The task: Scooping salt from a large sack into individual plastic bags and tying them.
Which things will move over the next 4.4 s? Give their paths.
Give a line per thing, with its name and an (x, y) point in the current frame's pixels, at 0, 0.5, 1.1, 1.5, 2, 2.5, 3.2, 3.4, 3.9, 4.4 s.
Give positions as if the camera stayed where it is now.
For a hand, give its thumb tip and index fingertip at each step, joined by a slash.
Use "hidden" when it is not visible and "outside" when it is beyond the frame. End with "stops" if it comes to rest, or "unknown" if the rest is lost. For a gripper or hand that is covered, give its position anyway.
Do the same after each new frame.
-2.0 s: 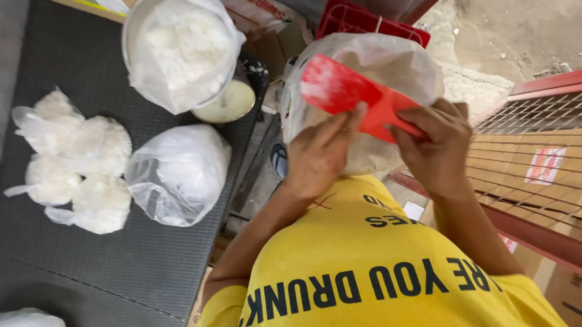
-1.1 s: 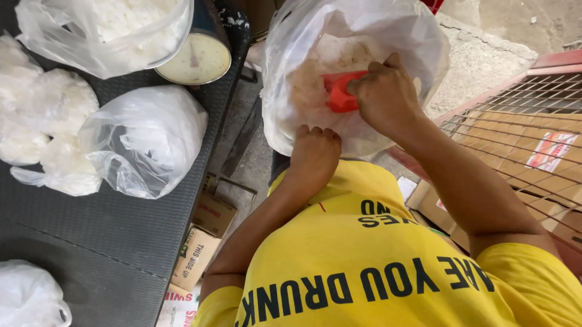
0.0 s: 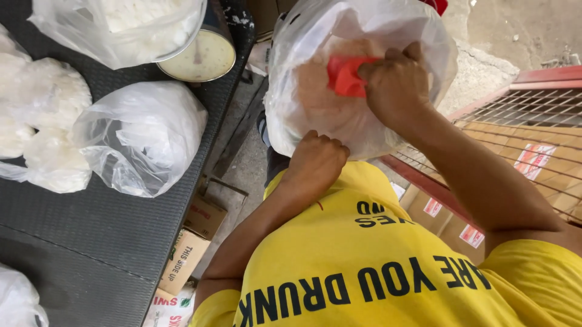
red plastic scoop: (348, 75) (367, 33) (333, 74) (340, 44) (353, 64) (333, 83) (347, 94) (363, 97) (356, 101) (194, 31)
left hand: (335, 159)/(335, 159) (336, 153)/(338, 156) (336, 156)/(336, 157) (333, 156)/(336, 158) (333, 158)/(335, 160) (336, 157)/(338, 160) (357, 161)/(353, 131) (367, 152)/(358, 105) (366, 159)/(379, 123) (215, 106)/(209, 58)
right hand: (372, 81)/(367, 81) (354, 72)/(367, 63) (350, 85)/(346, 84) (348, 63)/(352, 59) (376, 65)/(371, 66) (356, 93)/(352, 82) (364, 107)/(368, 96) (386, 112)/(392, 106) (396, 134)/(402, 125) (265, 46)/(278, 28)

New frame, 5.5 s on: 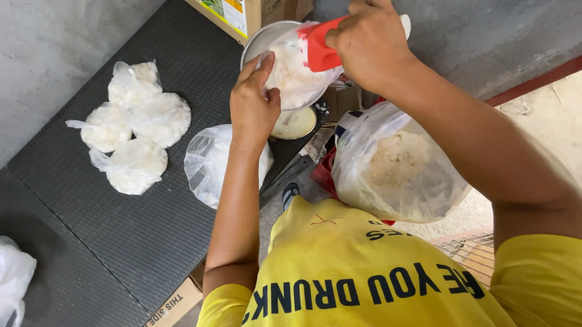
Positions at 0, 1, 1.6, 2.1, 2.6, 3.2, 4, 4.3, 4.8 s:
red plastic scoop: (322, 45) (295, 61) (333, 50) (355, 57) (468, 136) (416, 159) (411, 143) (409, 139) (410, 148)
left hand: (271, 91)/(271, 54) (282, 101)/(272, 56) (288, 102)/(278, 58) (298, 93)/(286, 48) (402, 152)/(414, 128) (379, 159)/(403, 135) stops
right hand: (347, 52)/(351, 53) (317, 65)/(315, 66) (369, 56)/(367, 57) (382, 70)/(393, 62) (496, 157)/(502, 157) (431, 172)/(433, 164) (423, 155)/(426, 145) (420, 152)/(420, 141) (424, 162)/(427, 154)

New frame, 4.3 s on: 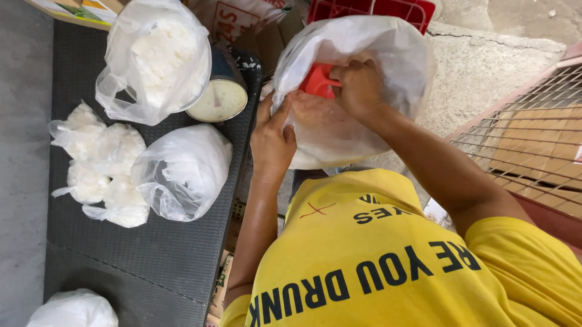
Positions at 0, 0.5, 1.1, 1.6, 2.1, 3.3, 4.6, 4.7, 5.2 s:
red plastic scoop: (319, 81) (318, 94) (348, 114) (184, 64) (145, 73) (147, 37) (279, 59) stops
left hand: (286, 127)/(288, 95) (283, 128)/(286, 96) (251, 137)/(254, 119) (113, 152)/(88, 134) (124, 144)/(93, 120) (119, 149)/(81, 143) (282, 83)/(256, 67) (283, 83)/(257, 68) (273, 80)/(264, 67)
right hand: (338, 87)/(330, 76) (340, 100)/(339, 90) (384, 130)/(390, 122) (226, 59)/(233, 48) (182, 63)/(173, 64) (192, 31)/(186, 14) (293, 50)/(286, 43) (293, 53)/(288, 45) (294, 47)/(288, 39)

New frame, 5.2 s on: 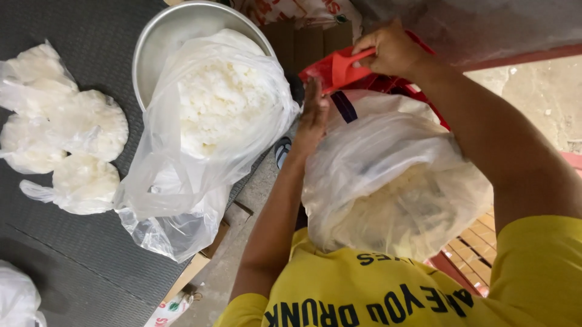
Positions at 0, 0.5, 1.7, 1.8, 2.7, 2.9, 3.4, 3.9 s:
red plastic scoop: (335, 71) hidden (352, 154) (353, 154) (412, 231) (357, 221) (151, 146) (123, 119)
left hand: (329, 101)/(319, 76) (362, 214)/(374, 187) (315, 195)/(343, 179) (315, 195)/(343, 181) (292, 242)/(299, 230) (197, 275)/(184, 283) (114, 177)/(68, 152) (114, 173)/(52, 144)

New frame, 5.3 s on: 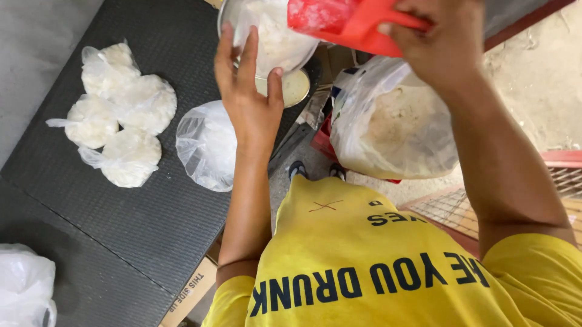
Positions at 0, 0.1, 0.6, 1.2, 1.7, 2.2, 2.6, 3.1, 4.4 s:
red plastic scoop: (350, 20) (401, 41) (461, 135) (424, 133) (409, 123) (418, 122) (431, 141) (452, 104) outside
left hand: (275, 71)/(254, 33) (297, 76)/(284, 46) (402, 138)/(413, 121) (395, 142)/(415, 111) (395, 143)/(414, 111) (395, 140)/(412, 110) (396, 133)/(408, 103) (324, 103)/(329, 76) (258, 62)/(234, 27)
right hand: (394, 30)/(404, 21) (443, 53)/(454, 46) (487, 147)/(495, 141) (442, 139)/(437, 133) (426, 137)/(426, 130) (436, 134)/(437, 128) (461, 159)/(470, 148) (502, 125)/(506, 121) outside

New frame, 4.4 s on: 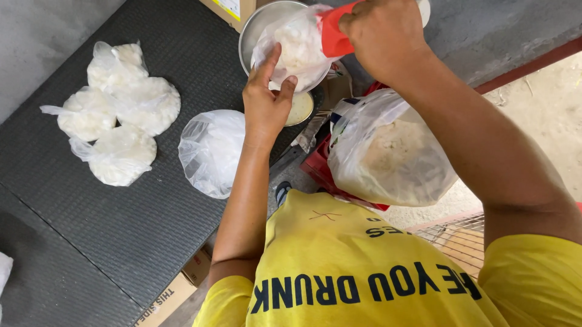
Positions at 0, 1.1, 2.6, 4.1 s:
red plastic scoop: (336, 32) (319, 36) (455, 170) (342, 58)
left hand: (292, 79)/(278, 44) (287, 81)/(270, 43) (397, 163)/(405, 142) (330, 113)/(314, 71)
right hand: (361, 37)/(360, 35) (342, 32)/(340, 29) (482, 192)/(487, 188) (364, 70)/(369, 62)

